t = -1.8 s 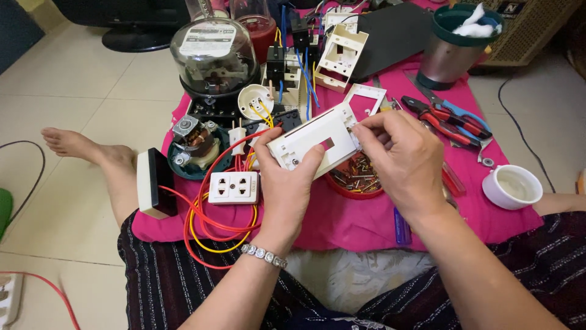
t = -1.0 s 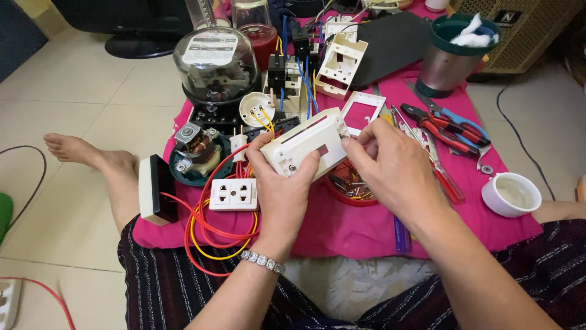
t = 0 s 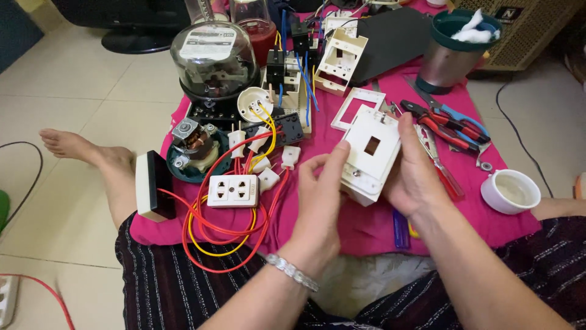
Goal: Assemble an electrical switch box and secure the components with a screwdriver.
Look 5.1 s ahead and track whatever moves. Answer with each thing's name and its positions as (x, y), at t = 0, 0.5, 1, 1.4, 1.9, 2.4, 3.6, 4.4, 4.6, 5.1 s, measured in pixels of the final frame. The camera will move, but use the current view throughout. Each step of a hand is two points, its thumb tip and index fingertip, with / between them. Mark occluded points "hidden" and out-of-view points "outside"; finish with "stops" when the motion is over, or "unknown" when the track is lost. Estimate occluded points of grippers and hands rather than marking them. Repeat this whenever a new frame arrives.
white switch box with faceplate: (369, 154) (342, 186) (316, 169) (317, 170) (323, 168) (323, 168) (325, 176) (335, 185) (333, 183) (324, 173)
small metal screw: (383, 118) (340, 149) (306, 135) (307, 136) (312, 132) (312, 134) (326, 141) (324, 147) (321, 147) (311, 139)
left hand: (350, 139)/(330, 153) (361, 165)/(318, 145) (324, 144)/(279, 139) (330, 144)/(282, 138) (315, 133)/(284, 137) (327, 139)/(289, 136) (328, 158)/(308, 140) (328, 161)/(325, 156) (326, 161)/(323, 156) (322, 143)/(299, 146)
right hand: (407, 114)/(381, 109) (356, 137)/(341, 125) (317, 180)/(328, 132) (319, 182)/(322, 132) (326, 179)/(330, 129) (330, 172)/(330, 130) (339, 145)/(335, 136) (334, 146)/(332, 142) (353, 136)/(348, 135) (344, 155)/(335, 153)

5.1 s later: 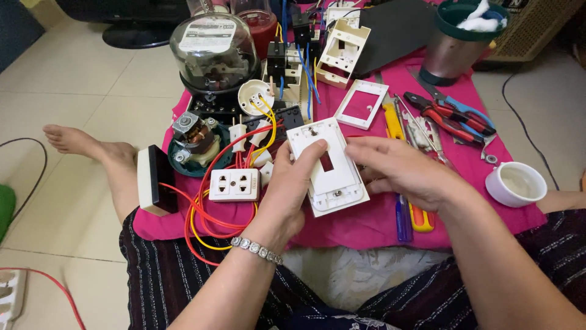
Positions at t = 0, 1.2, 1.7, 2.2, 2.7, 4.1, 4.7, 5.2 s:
small metal screw: (313, 132) (315, 130) (314, 132) (314, 132) (313, 132) (328, 132) (329, 137) (332, 139)
left hand: (325, 136)/(302, 139) (326, 135)/(292, 137) (325, 139)/(299, 139) (325, 140)/(302, 140) (324, 141)/(305, 142) (329, 151)/(304, 127) (331, 153)/(308, 131) (334, 157)/(307, 129)
right hand: (347, 148)/(338, 146) (340, 164)/(336, 143) (338, 166)/(334, 145) (339, 167)/(333, 144) (338, 167)/(334, 145) (339, 145)/(346, 141) (337, 145)/(350, 151) (344, 140)/(356, 154)

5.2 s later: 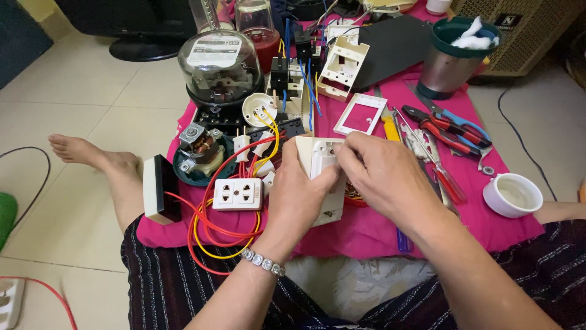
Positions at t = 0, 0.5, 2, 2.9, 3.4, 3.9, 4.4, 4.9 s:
white switch box with faceplate: (322, 179) (321, 179) (324, 180) (327, 188) (325, 192) (325, 196) stops
small metal screw: (332, 150) (331, 151) (331, 149) (333, 155) (330, 161) (332, 163) stops
left hand: (334, 168)/(308, 141) (337, 169)/(306, 142) (341, 171)/(309, 144) (344, 175)/(314, 154) (339, 179)/(312, 165) (341, 184)/(313, 168) (343, 187)/(315, 171) (345, 188)/(316, 170)
right hand: (344, 152)/(356, 166) (338, 152)/(352, 172) (339, 156)/(351, 170) (343, 156)/(351, 172) (341, 168)/(352, 179) (341, 165)/(349, 179) (336, 169)/(355, 185) (339, 170)/(350, 183)

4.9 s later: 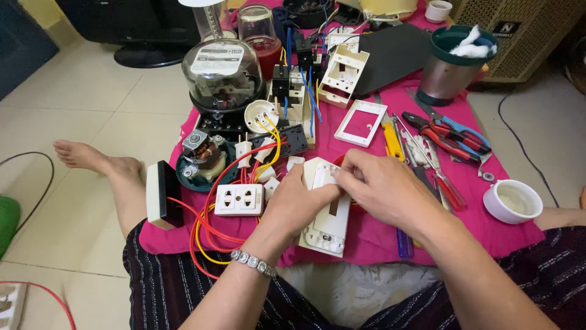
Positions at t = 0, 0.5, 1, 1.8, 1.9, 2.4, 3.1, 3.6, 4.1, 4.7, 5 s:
left hand: (344, 194)/(316, 176) (351, 195)/(322, 180) (353, 197)/(325, 184) (352, 195)/(324, 178) (350, 195)/(321, 177) (337, 196)/(312, 175) stops

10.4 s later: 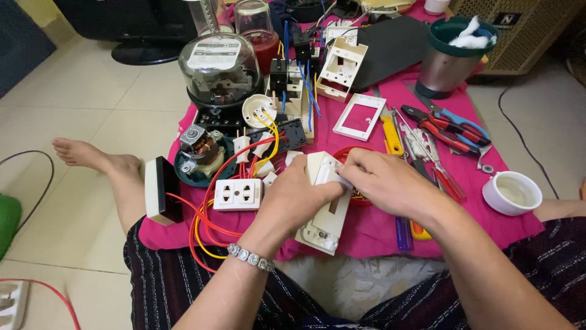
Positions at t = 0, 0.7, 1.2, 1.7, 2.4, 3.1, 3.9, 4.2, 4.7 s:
white switch box with faceplate: (325, 203) (325, 200) (324, 200) (323, 201) (323, 187) (315, 177) (310, 178) stops
small metal screw: (339, 170) (337, 166) (336, 166) (336, 168) (329, 152) (314, 142) (307, 143) stops
left hand: (337, 192)/(313, 171) (338, 191)/(313, 168) (337, 189)/(312, 168) (336, 191)/(312, 169) (341, 170)/(316, 157) (321, 152)/(302, 146) stops
right hand: (346, 172)/(353, 187) (345, 168)/(356, 191) (342, 169)/(352, 186) (345, 172)/(354, 192) (355, 143)/(363, 171) (324, 178)/(325, 162) (323, 183)/(326, 162) stops

